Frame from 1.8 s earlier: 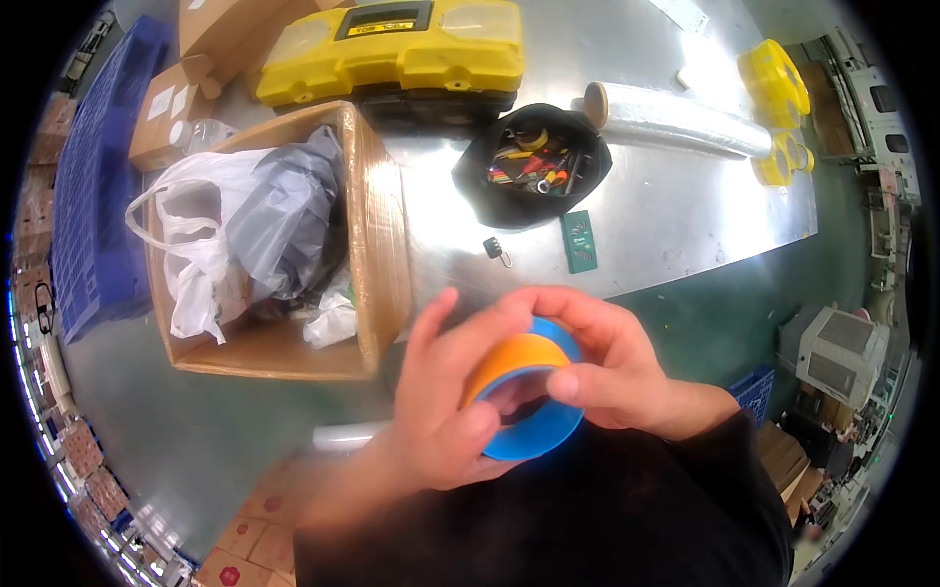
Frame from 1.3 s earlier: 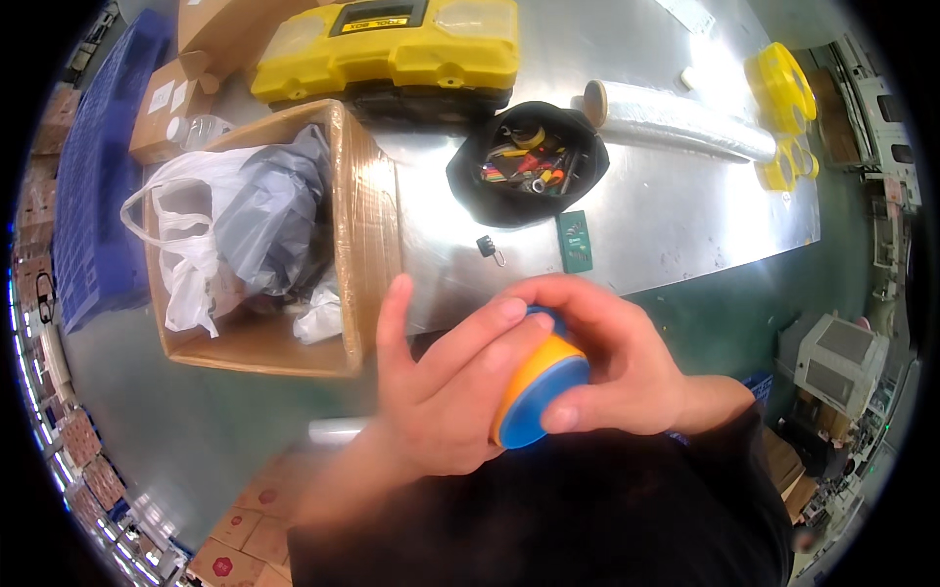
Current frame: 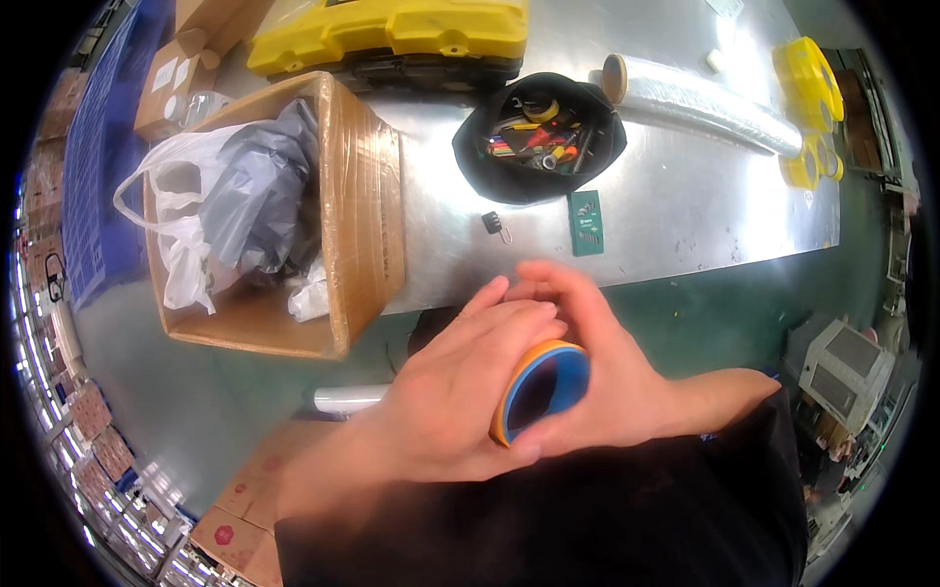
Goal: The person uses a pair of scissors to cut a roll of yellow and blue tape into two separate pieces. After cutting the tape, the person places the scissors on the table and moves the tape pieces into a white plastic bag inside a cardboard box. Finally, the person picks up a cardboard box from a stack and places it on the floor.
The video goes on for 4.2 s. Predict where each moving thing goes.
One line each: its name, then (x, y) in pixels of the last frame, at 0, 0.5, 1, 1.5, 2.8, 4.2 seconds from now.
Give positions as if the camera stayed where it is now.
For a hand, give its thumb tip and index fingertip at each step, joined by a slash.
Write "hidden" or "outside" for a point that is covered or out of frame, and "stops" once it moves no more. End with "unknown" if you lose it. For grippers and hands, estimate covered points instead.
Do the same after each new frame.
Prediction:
yellow tape roll on blue plastic holder: (540, 390) (552, 384) (545, 390) (542, 337) (546, 374) (504, 335)
left hand: (550, 424)/(558, 312) (544, 374)/(545, 309) (541, 388)/(544, 334) (558, 393)/(486, 229) (594, 417)/(541, 300) (513, 349)/(486, 259)
right hand: (511, 446)/(522, 275) (514, 444)/(534, 276) (518, 457)/(516, 296) (583, 337)/(497, 276) (599, 341)/(493, 295) (496, 305)/(459, 282)

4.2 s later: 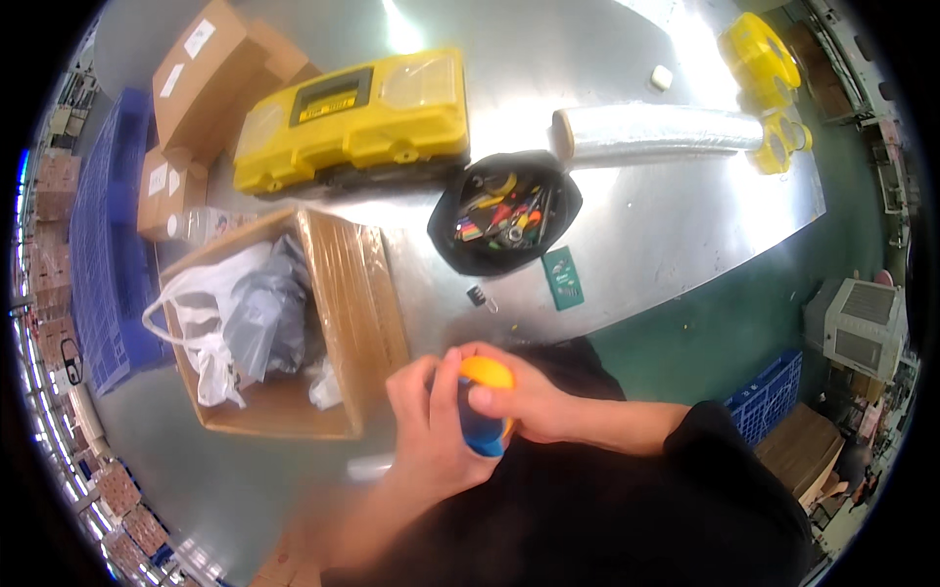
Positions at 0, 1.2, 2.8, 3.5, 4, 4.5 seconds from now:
yellow tape roll on blue plastic holder: (485, 406) (514, 322) (182, 415) (181, 412) (204, 432) (221, 417)
large black-handled scissors: hidden hidden hidden hidden (287, 426) (309, 426)
left hand: (499, 414)/(455, 353) (522, 350)/(514, 297) (193, 412)/(162, 405) (185, 413)/(164, 398) (183, 457)/(186, 392) (190, 427)/(213, 366)
right hand: (471, 385)/(444, 367) (551, 209)/(538, 204) (357, 365)/(358, 360) (308, 394)/(294, 385) (317, 480)/(301, 474) (327, 471)/(313, 469)

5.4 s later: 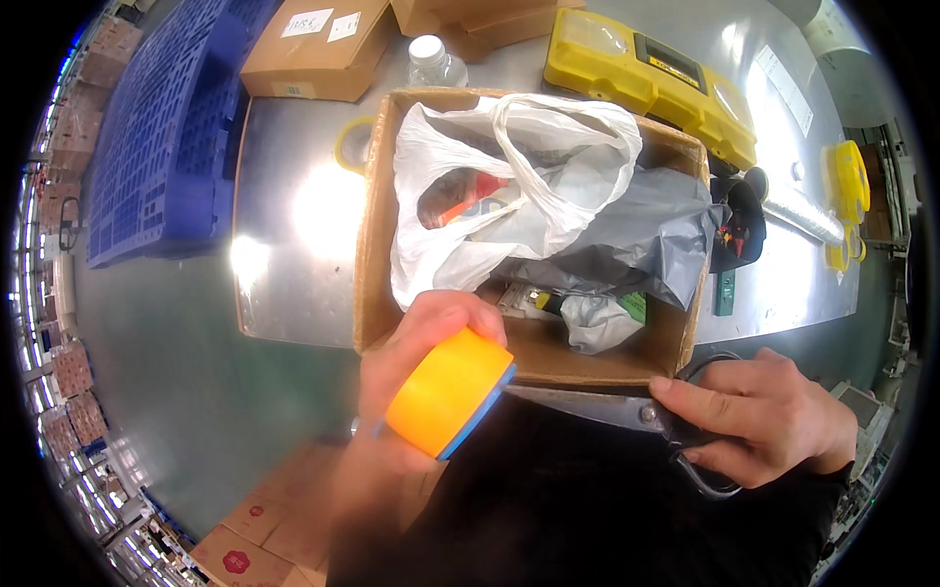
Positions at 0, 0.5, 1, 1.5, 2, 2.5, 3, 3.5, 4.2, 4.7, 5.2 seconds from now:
yellow tape roll on blue plastic holder: (449, 393) (473, 401) (427, 363) (429, 340) (422, 338) (430, 334) (438, 332) (435, 335) (430, 333) (420, 331) (417, 340)
large black-handled scissors: (651, 415) (626, 422) (560, 414) (539, 389) (595, 364) (548, 382) (603, 357) (537, 375) (542, 368) (621, 352) (597, 269)
left hand: (435, 477)/(462, 313) (478, 502)/(452, 359) (484, 425)/(378, 322) (477, 380)/(377, 293) (362, 394)/(375, 271) (420, 388)/(365, 282) (444, 402)/(383, 264) (468, 382)/(370, 284) (462, 387)/(357, 280) (355, 383)/(354, 250) (308, 404)/(347, 260)
right hand: (690, 453)/(660, 382) (660, 459)/(639, 391) (586, 473)/(579, 390) (569, 455)/(566, 367) (651, 419)/(610, 336) (571, 445)/(564, 356) (643, 414)/(611, 332) (559, 437)/(554, 351) (569, 434)/(557, 342) (665, 411)/(620, 332) (573, 407)/(587, 248)

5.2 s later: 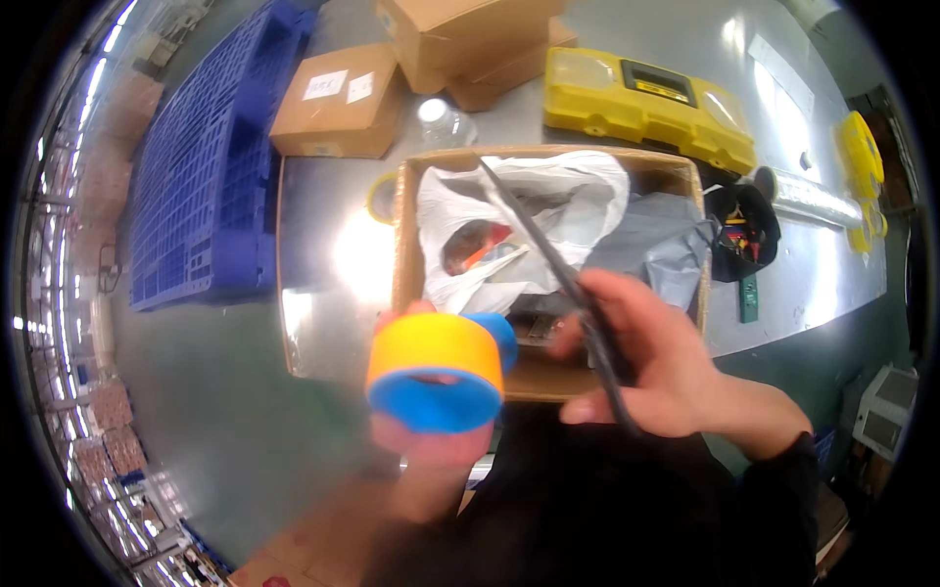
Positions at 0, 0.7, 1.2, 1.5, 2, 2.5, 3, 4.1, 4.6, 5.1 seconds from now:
yellow tape roll on blue plastic holder: (436, 371) (529, 400) (501, 386) (496, 384) (489, 371) (505, 379) (501, 349) (502, 317) (488, 327) (503, 318)
large black-handled scissors: (579, 299) (558, 338) (628, 392) (633, 426) (588, 413) (594, 408) (559, 398) (534, 369) (572, 369) (512, 378)
left hand: (350, 424)/(377, 312) (554, 411)/(517, 368) (530, 396)/(467, 353) (525, 398)/(455, 360) (501, 372)/(467, 348) (504, 374)/(491, 354) (509, 350)/(478, 317) (502, 310)/(482, 278) (480, 324)/(466, 278) (489, 310)/(479, 273)
right hand: (569, 418)/(570, 283) (545, 418)/(543, 330) (658, 435)/(626, 364) (671, 477)/(639, 409) (616, 476)/(604, 410) (618, 455)/(610, 399) (570, 464)/(582, 391) (533, 427)/(552, 370) (595, 427)/(591, 370) (514, 436)/(525, 378)

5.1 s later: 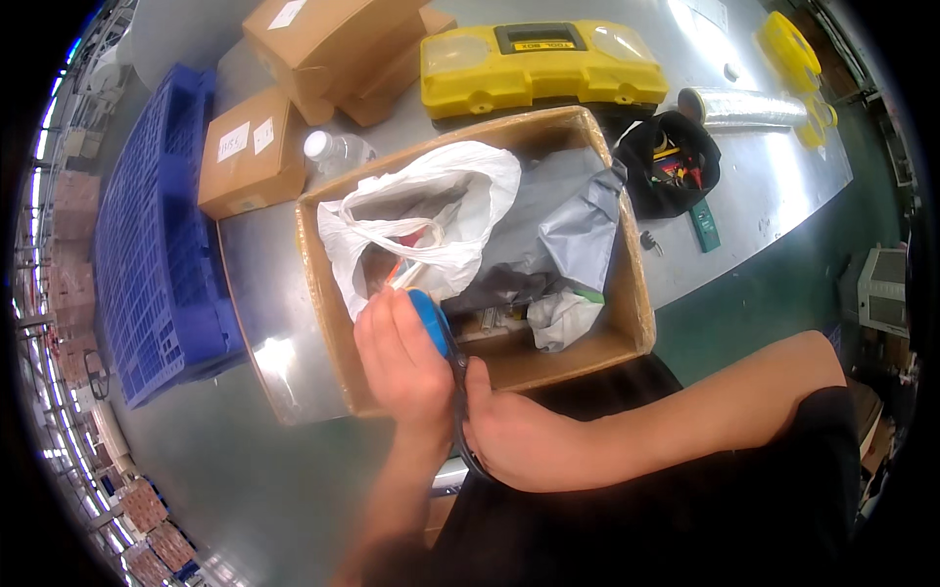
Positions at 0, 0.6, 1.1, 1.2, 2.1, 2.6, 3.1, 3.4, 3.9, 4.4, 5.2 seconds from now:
yellow tape roll on blue plastic holder: (430, 323) (372, 372) (384, 367) (393, 364) (430, 379) (447, 378) (449, 351) (432, 359) (380, 405) (410, 420) (388, 389)
large black-handled scissors: (458, 379) (576, 405) (595, 424) (568, 403) (590, 367) (585, 357) (522, 312) (506, 316) (619, 279) (589, 414) (508, 375)
left hand: (418, 318)/(390, 287) (446, 376)/(285, 352) (459, 365)/(306, 354) (455, 367)/(317, 351) (438, 375)/(379, 357) (454, 379)/(418, 350) (440, 354)/(409, 323) (447, 356)/(395, 328) (437, 403)/(316, 377) (447, 422)/(368, 425) (398, 445)/(348, 315)
right hand: (475, 436)/(473, 375) (623, 480)/(558, 382) (642, 532)/(564, 423) (625, 508)/(565, 396) (643, 433)/(614, 348) (608, 410)/(641, 342) (589, 324)/(593, 315) (589, 324)/(592, 315) (617, 372)/(644, 305) (588, 458)/(648, 405) (517, 419)/(567, 378)

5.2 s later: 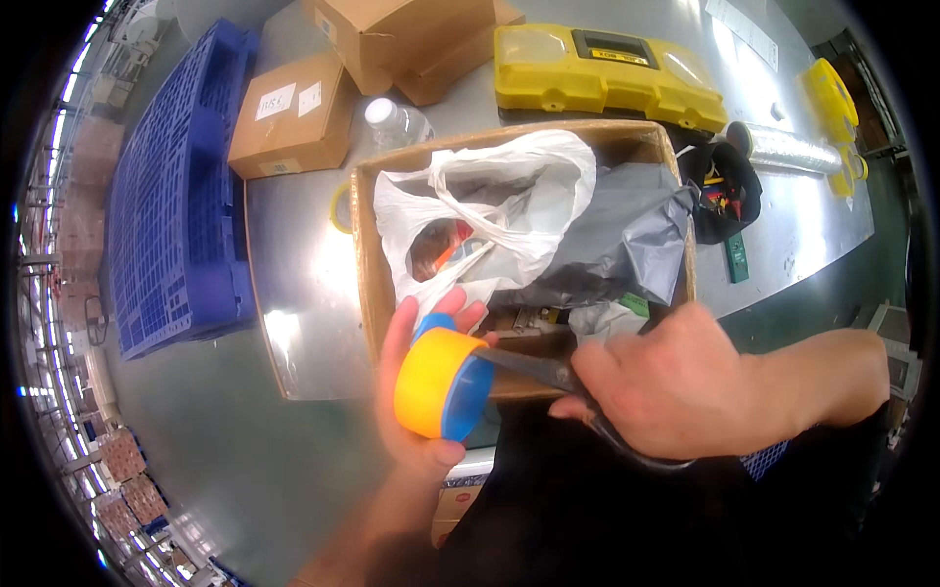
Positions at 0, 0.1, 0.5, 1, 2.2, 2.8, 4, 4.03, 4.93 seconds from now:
yellow tape roll on blue plastic holder: (444, 383) (444, 381) (461, 384) (442, 367) (450, 380) (434, 380) (398, 391) (409, 395) (443, 401)
large black-handled scissors: (567, 379) (562, 385) (547, 398) (546, 365) (536, 383) (535, 381) (588, 334) (593, 337) (577, 379)
left hand: (461, 446)/(397, 299) (466, 431)/(409, 304) (481, 420)/(426, 317) (465, 418)/(394, 298) (451, 431)/(423, 310) (417, 433)/(412, 303) (359, 444)/(410, 302) (356, 445)/(416, 303) (441, 467)/(420, 307)
right hand: (571, 424)/(624, 386) (561, 429)/(614, 395) (543, 431)/(596, 413) (547, 389)/(596, 372) (548, 397)/(586, 381) (577, 410)/(597, 392) (651, 329)/(667, 313) (657, 328)/(673, 312) (618, 397)/(626, 376)

